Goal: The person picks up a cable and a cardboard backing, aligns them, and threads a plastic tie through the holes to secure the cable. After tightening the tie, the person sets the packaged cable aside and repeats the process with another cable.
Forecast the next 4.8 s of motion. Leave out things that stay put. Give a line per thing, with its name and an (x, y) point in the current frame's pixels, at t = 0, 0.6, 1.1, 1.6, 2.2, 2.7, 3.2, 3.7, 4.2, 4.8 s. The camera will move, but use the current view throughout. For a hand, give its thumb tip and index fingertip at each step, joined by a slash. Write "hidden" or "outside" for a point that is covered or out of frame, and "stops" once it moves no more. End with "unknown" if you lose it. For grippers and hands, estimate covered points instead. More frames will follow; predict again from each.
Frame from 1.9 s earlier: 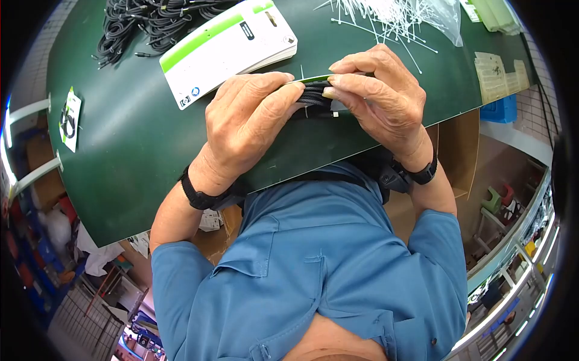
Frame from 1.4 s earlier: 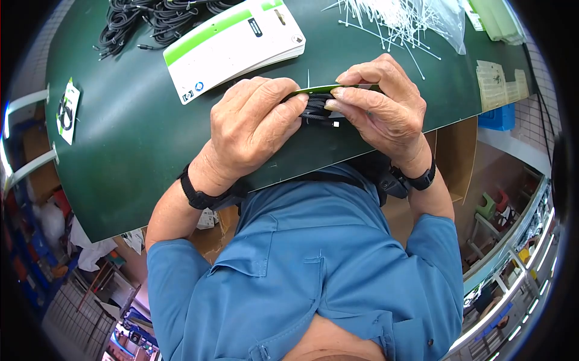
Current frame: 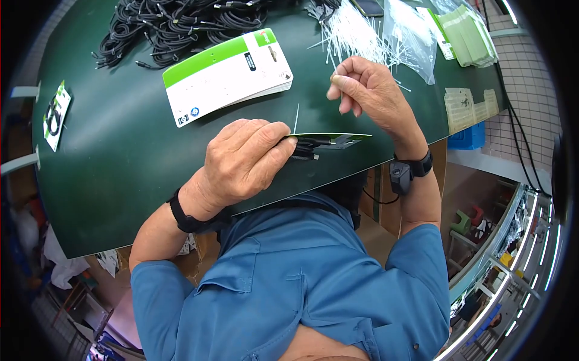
green and white cardboard backing: (309, 138) (308, 141) (310, 141) (309, 141) (311, 141) (313, 142) (312, 144) (296, 134) (292, 130) (287, 139)
coiled black cable: (304, 148) (303, 151) (305, 150) (303, 151) (305, 151) (309, 151) (310, 153) (288, 140) (288, 133) (283, 140)
white plastic zip tie: (336, 72) (325, 85) (313, 101) (305, 101) (303, 130) (303, 141) (310, 145) (301, 102) (293, 87) (286, 98)
left hand: (283, 150)/(288, 141) (284, 151)/(288, 143) (285, 149)/(290, 144) (285, 151)/(289, 146) (285, 150)/(290, 145) (289, 148)/(291, 145) (281, 154)/(296, 145) (268, 132)/(277, 120) (267, 124)/(276, 112) (269, 126)/(273, 113)
right hand: (337, 76)/(335, 82) (323, 87)/(325, 91) (316, 82)/(315, 84) (303, 93)/(303, 94) (301, 116)/(303, 116) (301, 114)/(304, 120) (296, 118)/(293, 119) (321, 116)/(326, 98) (299, 125)/(304, 114) (280, 112)/(282, 95)

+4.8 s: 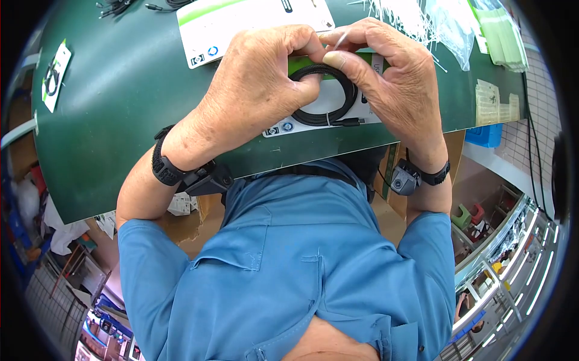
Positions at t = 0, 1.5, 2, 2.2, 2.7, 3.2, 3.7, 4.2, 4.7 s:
green and white cardboard backing: (329, 94) (332, 101) (333, 101) (333, 103) (330, 103) (328, 105) stops
coiled black cable: (324, 95) (328, 102) (329, 102) (328, 104) (325, 104) (321, 106) stops
white plastic zip tie: (337, 45) (333, 45) (334, 40) (336, 40) (339, 47) (339, 102) (345, 85) (352, 90) (349, 86)
left hand: (309, 75)/(316, 61) (311, 83)/(313, 73) (311, 85)/(316, 73) (312, 87)/(313, 77) (310, 86)/(314, 76) (313, 87)/(316, 75) (317, 90)/(325, 76) (306, 86)/(326, 76) (306, 87)/(325, 75)
right hand: (328, 60)/(331, 42) (335, 33)/(350, 31) (338, 23)/(350, 24) (340, 24)/(349, 24) (335, 44)/(332, 33) (342, 106)/(327, 88) (342, 106)/(336, 95) (341, 106)/(357, 108) (337, 103)/(358, 102)

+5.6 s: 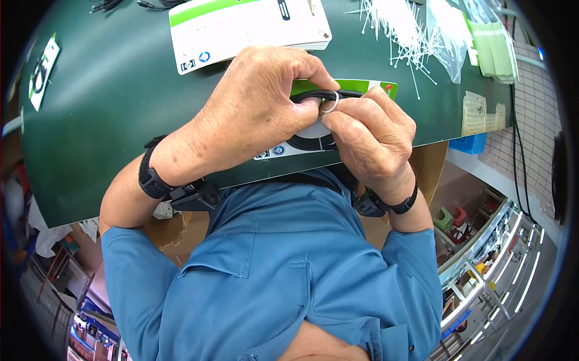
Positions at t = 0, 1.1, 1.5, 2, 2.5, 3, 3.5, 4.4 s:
green and white cardboard backing: (320, 122) (344, 114) (342, 134) (350, 129) (353, 123) (357, 18) (359, 3) outside
coiled black cable: (317, 120) (327, 116) (325, 136) (336, 128) (336, 126) (326, 46) (341, 28) (372, 22)
white plastic zip tie: (336, 103) (340, 90) (337, 113) (334, 116) (333, 77) (293, 16) (304, 1) hidden
left hand: (308, 96)/(322, 87) (303, 84)/(331, 70) (309, 111)/(349, 95) (322, 133)/(356, 112) (318, 114)/(339, 104) (312, 36)/outside (316, 9)/outside (377, 16)/outside
right hand: (333, 117)/(333, 117) (378, 90)/(344, 59) (325, 87)/(338, 75) (341, 73)/(341, 69) (345, 69)/(346, 71) (399, 53)/(387, 44) (374, 26)/(349, 2) (420, 14)/outside

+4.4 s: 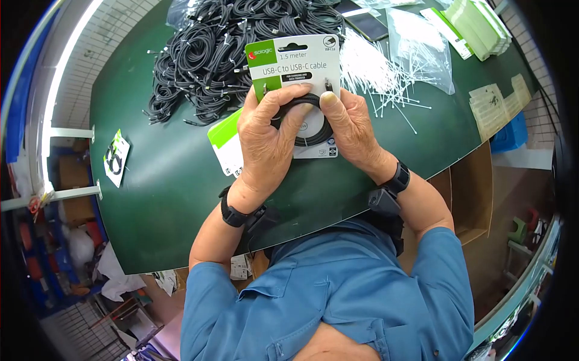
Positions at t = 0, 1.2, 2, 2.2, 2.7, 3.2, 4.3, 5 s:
green and white cardboard backing: (297, 92) (300, 108) (310, 93) (316, 83) (318, 89) (301, 122) (308, 146) (293, 132)
coiled black cable: (303, 119) (311, 122) (313, 109) (317, 103) (318, 103) (298, 138) (306, 154) (295, 141)
white plastic zip tie: hidden hidden hidden (292, 98) (293, 95) hidden (330, 162) (327, 140)
left hand: (309, 109)/(306, 84) (303, 161)/(316, 152) (329, 148)/(332, 142) (334, 147)/(334, 141) (273, 132)/(250, 104) (287, 152)/(283, 124) (298, 150)/(297, 134) (280, 141)/(280, 116)
right hand: (324, 94)/(300, 92) (316, 92)/(304, 100) (329, 83)/(313, 85) (332, 76)/(317, 80) (339, 75)/(319, 75) (366, 72)/(363, 39) (331, 157)/(330, 134) (391, 117)/(399, 115)

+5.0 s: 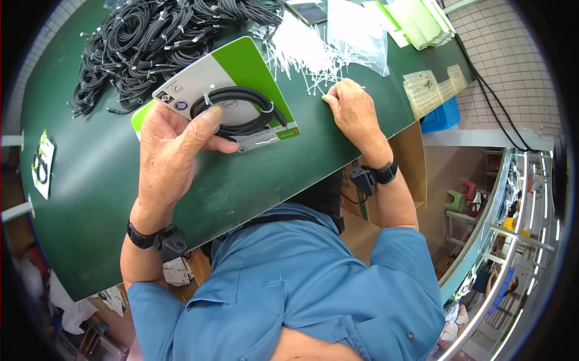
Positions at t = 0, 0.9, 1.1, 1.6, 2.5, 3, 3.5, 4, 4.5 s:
green and white cardboard backing: (231, 101) (230, 127) (218, 108) (204, 87) (201, 89) (200, 90) (196, 94) (195, 94) (183, 141)
white plastic zip tie: (269, 108) (163, 70) (148, 61) (201, 24) (204, 29) (205, 32) (214, 31) (217, 32) hidden
white plastic zip tie: (324, 93) (317, 118) (313, 115) (307, 79) (261, 66) (303, 100) (281, 102) (260, 115) (288, 151)
left hand: (217, 110)/(216, 85) (227, 142)/(218, 103) (221, 123)/(211, 94) (219, 113)/(206, 92) unknown
right hand: (326, 95)/(334, 92) (318, 115)/(305, 109) (315, 119)/(302, 110) (303, 75)/(293, 75) (275, 70)/(263, 56) (272, 108)/(285, 91) (258, 121)/(272, 95) (246, 122)/(247, 114) (270, 165)/(274, 153)

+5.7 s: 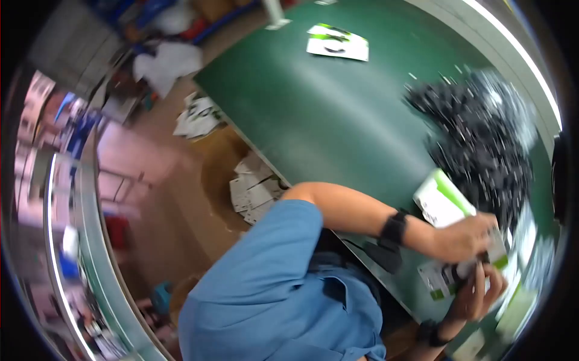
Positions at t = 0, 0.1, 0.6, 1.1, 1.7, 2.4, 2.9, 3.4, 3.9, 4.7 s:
green and white cardboard backing: (466, 266) (469, 262) (501, 241) (498, 246) (488, 253) (483, 258) (482, 262) (482, 263) (482, 265) (477, 266)
coiled black cable: (458, 273) (463, 268) (492, 250) (496, 250) (486, 254) (481, 259) (480, 262) (480, 264) (479, 265) (474, 266)
white plastic zip tie: hidden hidden hidden (492, 269) (480, 271) (480, 273) (499, 267) (486, 275) stops
left hand: (488, 243)/(487, 239) (495, 242)/(493, 238) (502, 238)/(503, 221) (503, 239)/(510, 232) (493, 242)/(499, 234) (489, 247)/(496, 237) (487, 254)/(496, 243) (487, 255)/(496, 245) (485, 260)/(494, 248) (481, 261)/(490, 249)
right hand: (482, 271)/(482, 265) (486, 271)/(486, 264) (512, 247)/(517, 247) (484, 261)/(495, 270) (466, 270)/(484, 278) (470, 270)/(481, 280) (496, 264)/(506, 263) (478, 276)/(491, 276) (485, 276)/(494, 277) (489, 268)/(498, 267)

